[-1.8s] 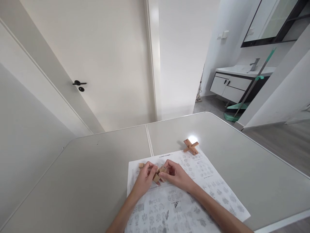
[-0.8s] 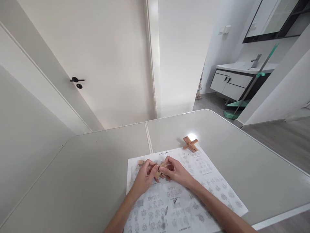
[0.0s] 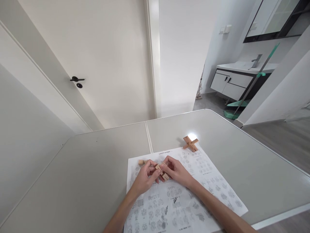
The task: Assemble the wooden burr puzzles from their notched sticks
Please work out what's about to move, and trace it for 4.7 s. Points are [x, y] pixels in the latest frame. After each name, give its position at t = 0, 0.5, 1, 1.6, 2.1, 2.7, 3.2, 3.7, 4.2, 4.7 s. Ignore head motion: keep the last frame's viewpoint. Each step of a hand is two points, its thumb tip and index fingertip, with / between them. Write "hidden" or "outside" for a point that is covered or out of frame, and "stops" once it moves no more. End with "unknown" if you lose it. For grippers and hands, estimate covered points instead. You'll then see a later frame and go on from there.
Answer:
light wooden burr puzzle: [161, 172] [161, 172] [160, 171] [155, 165] [157, 166] [158, 169] [158, 169] [131, 154] [141, 156] [145, 157]
light notched wooden stick: [142, 162] [142, 162] [142, 162] [142, 162] [142, 162] [142, 162] [142, 162] [142, 162] [154, 167] [157, 163]
left hand: [161, 169]/[158, 170] [161, 167]/[158, 170] [157, 164]/[159, 164] [159, 173]/[159, 161] [157, 165]/[159, 162] [156, 163]/[157, 166] [158, 165]/[158, 165] [134, 153]/[136, 155] [145, 156]/[145, 154] [155, 163]/[147, 150]
right hand: [161, 165]/[166, 169] [161, 165]/[163, 169] [163, 163]/[162, 166] [163, 162]/[161, 161] [162, 164]/[161, 163] [161, 167]/[161, 166] [161, 165]/[160, 165] [162, 164]/[161, 160] [161, 168]/[159, 165] [162, 164]/[162, 164]

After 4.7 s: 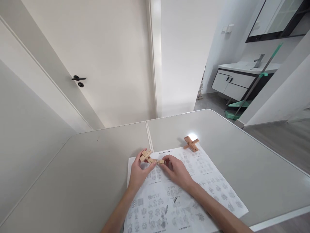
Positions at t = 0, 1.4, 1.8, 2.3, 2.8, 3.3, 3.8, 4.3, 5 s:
light wooden burr puzzle: [146, 156] [157, 166] [157, 165] [157, 167] [159, 171] [175, 146] [178, 146] stops
left hand: [155, 162]/[148, 150] [159, 171]/[159, 158] [160, 172]/[159, 158] [166, 177]/[163, 160] [165, 179]/[163, 161] [155, 161]/[155, 157] [156, 162]/[157, 160] [157, 162]/[158, 163] [139, 153]/[140, 154]
right hand: [162, 164]/[163, 163] [161, 167]/[167, 169] [161, 166]/[166, 171] [163, 164]/[163, 168] [163, 163]/[168, 172] [177, 146]/[178, 154] [179, 146]/[178, 151] [170, 153]/[172, 158] [167, 157]/[170, 162]

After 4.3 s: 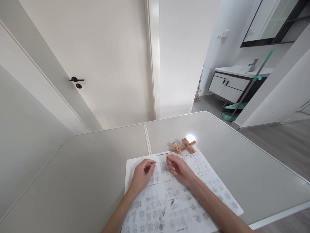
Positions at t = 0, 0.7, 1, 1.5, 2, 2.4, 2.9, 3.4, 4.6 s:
left hand: [155, 164]/[156, 165] [137, 155]/[139, 156] [138, 157]/[140, 159] [138, 158]/[140, 160] [138, 159]/[140, 160] [138, 159]/[140, 160] [139, 159]/[141, 161] [139, 161]/[141, 162] [139, 163]/[141, 164]
right hand: [168, 155]/[170, 160] [165, 159]/[169, 164] [164, 160]/[168, 164] [162, 161]/[166, 165] [162, 163]/[166, 166] [162, 163]/[165, 166] [160, 163]/[166, 169] [160, 166]/[166, 171] [184, 146]/[179, 155]

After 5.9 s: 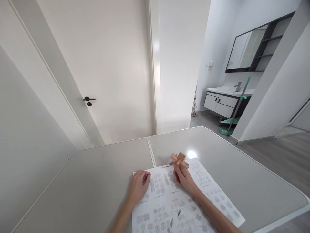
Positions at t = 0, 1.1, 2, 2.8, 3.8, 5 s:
brown slotted cross-puzzle slat: [180, 161] [162, 180] [162, 183] [164, 186] [163, 184] [157, 177]
left hand: [149, 175]/[151, 178] [166, 191]/[159, 170] [167, 195]/[160, 170] [168, 199]/[163, 172] [167, 196]/[158, 170] [156, 178]/[154, 169]
right hand: [175, 165]/[171, 166] [168, 180]/[162, 177] [168, 175]/[164, 178] [168, 176]/[165, 177] [166, 178]/[164, 179] [167, 182]/[164, 168]

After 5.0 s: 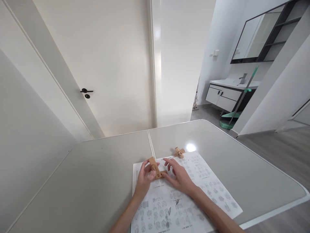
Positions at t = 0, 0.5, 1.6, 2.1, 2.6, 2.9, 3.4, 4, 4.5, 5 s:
brown slotted cross-puzzle slat: [155, 169] [161, 173] [166, 164] [166, 164] [166, 169] [166, 172] [172, 168] [168, 171] [167, 173] [167, 176]
brown notched cross-puzzle slat: hidden hidden [158, 172] [159, 172] [151, 170] [152, 170] [152, 166] [152, 165] [153, 167] [153, 172]
left hand: [155, 170]/[153, 161] [163, 181]/[157, 162] [162, 173]/[166, 165] [163, 174]/[168, 168] [156, 169]/[158, 177] [156, 169]/[157, 178] [150, 164]/[153, 172] [149, 165]/[149, 173] [152, 170]/[148, 179] [152, 175]/[149, 184]
right hand: [165, 174]/[163, 161] [163, 180]/[157, 168] [168, 170]/[165, 167] [168, 168]/[166, 170] [168, 167]/[162, 167] [168, 169]/[162, 168] [171, 164]/[167, 164] [167, 165]/[166, 162] [166, 166]/[167, 165] [166, 168]/[165, 167]

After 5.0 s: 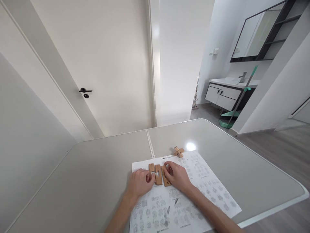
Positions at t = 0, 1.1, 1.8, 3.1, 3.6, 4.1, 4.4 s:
brown slotted cross-puzzle slat: [166, 176] [149, 169] [142, 164] stops
brown notched cross-puzzle slat: [158, 175] [146, 172] [138, 168] stops
brown notched cross-puzzle slat: [152, 172] hidden [134, 173] stops
left hand: [151, 174]/[148, 184] [152, 170]/[147, 160] [158, 177]/[162, 167] [160, 179]/[166, 169] stops
right hand: [165, 168]/[164, 167] [166, 172]/[161, 168] [166, 172]/[161, 169] [166, 171]/[162, 173] [166, 171]/[162, 172] [170, 159]/[168, 161] [179, 150]/[174, 154]

